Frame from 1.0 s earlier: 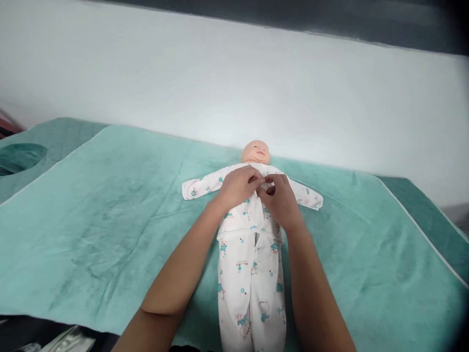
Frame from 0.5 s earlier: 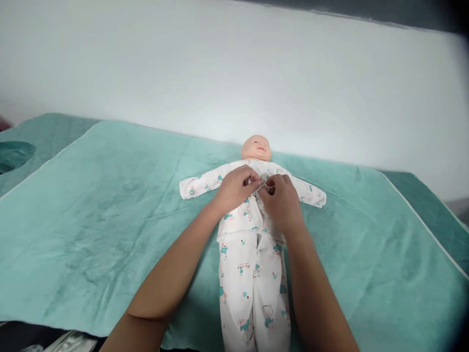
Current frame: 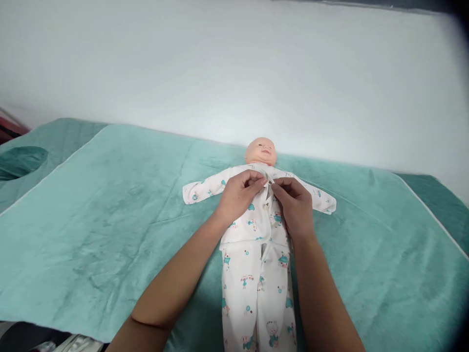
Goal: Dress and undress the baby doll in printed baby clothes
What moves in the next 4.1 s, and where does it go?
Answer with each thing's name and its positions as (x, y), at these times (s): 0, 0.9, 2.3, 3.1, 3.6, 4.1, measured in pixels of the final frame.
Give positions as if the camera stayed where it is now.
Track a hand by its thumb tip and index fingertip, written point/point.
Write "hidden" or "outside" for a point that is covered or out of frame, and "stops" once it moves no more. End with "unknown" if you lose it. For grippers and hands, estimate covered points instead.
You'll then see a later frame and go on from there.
left hand: (268, 180)/(266, 185) (268, 183)/(264, 185) (268, 189)/(267, 188) (264, 189)/(259, 183) (266, 186)/(268, 187) (262, 183)/(260, 187)
right hand: (274, 186)/(273, 185) (272, 189)/(271, 188) (263, 195)/(271, 185) (266, 191)/(269, 187) stops

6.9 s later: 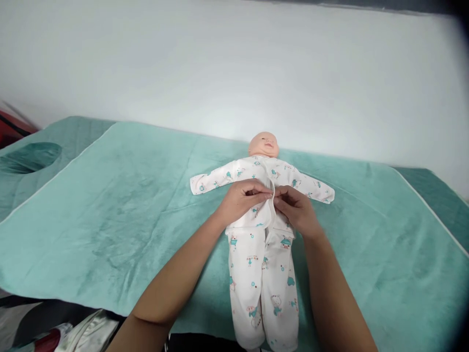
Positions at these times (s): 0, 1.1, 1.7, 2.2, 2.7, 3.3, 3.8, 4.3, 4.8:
white printed baby shirt: (264, 200) (264, 200) (262, 194) (260, 194) (262, 195) (262, 192) (261, 189) (268, 199) (266, 200)
left hand: (273, 195)/(273, 195) (267, 194)/(269, 190) (255, 233)/(251, 217) (258, 229)/(260, 233) (252, 207)/(245, 218) (217, 183)/(217, 171) (192, 190)/(193, 175) (230, 233)/(227, 220) (224, 259)/(227, 252)
right hand: (273, 198)/(272, 200) (273, 197)/(274, 195) (269, 228)/(278, 225) (281, 223)/(279, 226) (284, 203)/(283, 209) (309, 191)/(310, 190) (336, 193)/(336, 196) (293, 241)/(295, 230) (302, 274)/(302, 271)

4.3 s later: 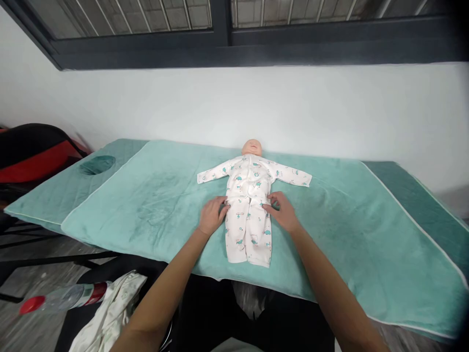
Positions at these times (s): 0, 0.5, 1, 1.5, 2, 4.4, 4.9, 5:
bundle of cream baby clothes: (114, 311) (114, 311) (114, 311) (114, 311) (114, 311) (150, 223) (251, 192) (311, 185)
left hand: (226, 203)/(225, 197) (220, 214)/(223, 214) (232, 258)/(239, 242) (215, 265)/(221, 256) (227, 256)/(237, 243) (133, 241)/(116, 239) (250, 207)/(246, 188) (237, 209)/(238, 198)
right hand: (267, 204)/(270, 200) (270, 221)/(271, 222) (261, 266)/(260, 268) (256, 276)/(252, 277) (259, 246)/(260, 246) (265, 218)/(259, 205) (266, 207)/(270, 186) (328, 200)/(330, 182)

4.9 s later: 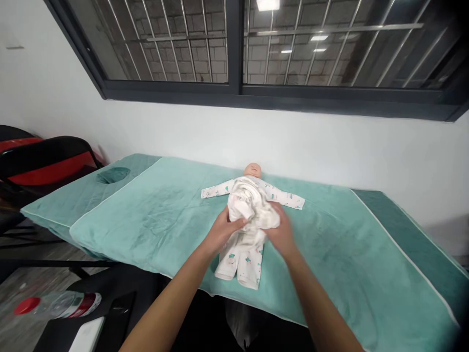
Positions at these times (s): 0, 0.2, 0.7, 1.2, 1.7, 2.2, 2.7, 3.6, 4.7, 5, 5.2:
white printed baby shirt: (260, 188) (260, 188) (246, 196) (244, 199) (247, 200) (244, 200) (245, 199) (246, 192) (247, 198) stops
bundle of cream baby clothes: (249, 208) (299, 204) (293, 223) (285, 205) stops
left hand: (247, 219)/(245, 203) (236, 221)/(237, 212) (228, 196)/(232, 195) (244, 178)/(250, 178) (244, 182)/(253, 176) (242, 186)/(249, 186) (243, 187)/(251, 186) (245, 196)/(248, 196) stops
right hand: (261, 221)/(265, 203) (313, 218)/(315, 203) (304, 235)/(306, 213) (246, 182)/(250, 185) (253, 177)/(256, 183) (247, 190)/(252, 194) (252, 190)/(252, 194) (244, 202)/(250, 202) (252, 195)/(253, 200) (253, 195)/(254, 198) (256, 194)/(258, 196)

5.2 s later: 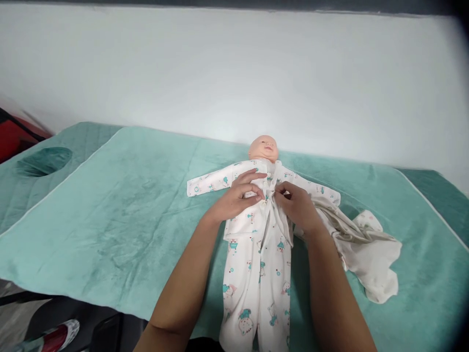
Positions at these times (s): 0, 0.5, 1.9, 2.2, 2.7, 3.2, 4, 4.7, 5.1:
white printed baby shirt: (263, 205) (288, 198) (297, 202) (299, 205) (295, 198) (288, 184) (231, 204) (302, 203) (299, 201)
bundle of cream baby clothes: (361, 246) (361, 246) (402, 260) (416, 273) stops
left hand: (262, 197)/(265, 201) (261, 191)/(256, 195) (220, 175)/(223, 171) (221, 176)/(224, 172) (220, 174)/(224, 172) (219, 173)/(223, 170) (212, 186)/(212, 178) (291, 186)/(290, 173) (286, 189)/(288, 169)
right hand: (276, 195)/(279, 199) (310, 199)/(311, 205) (334, 207)/(336, 206) (341, 236)/(345, 245) (234, 186)/(231, 179) (226, 180)/(225, 177) (230, 178)/(229, 172) (324, 195)/(339, 196) (324, 198)/(333, 198)

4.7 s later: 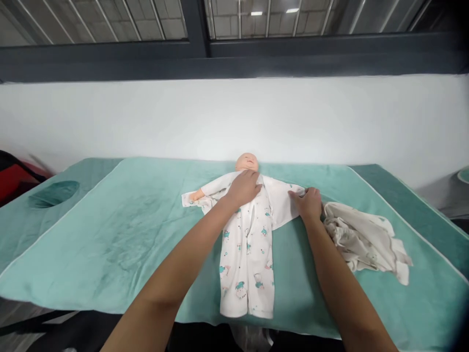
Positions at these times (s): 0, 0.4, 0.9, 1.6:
baby doll: (248, 200) (243, 198) (244, 199) (236, 197)
left hand: (261, 184)/(260, 176) (260, 189)/(260, 174) (269, 186)/(271, 180) (265, 178)/(266, 172)

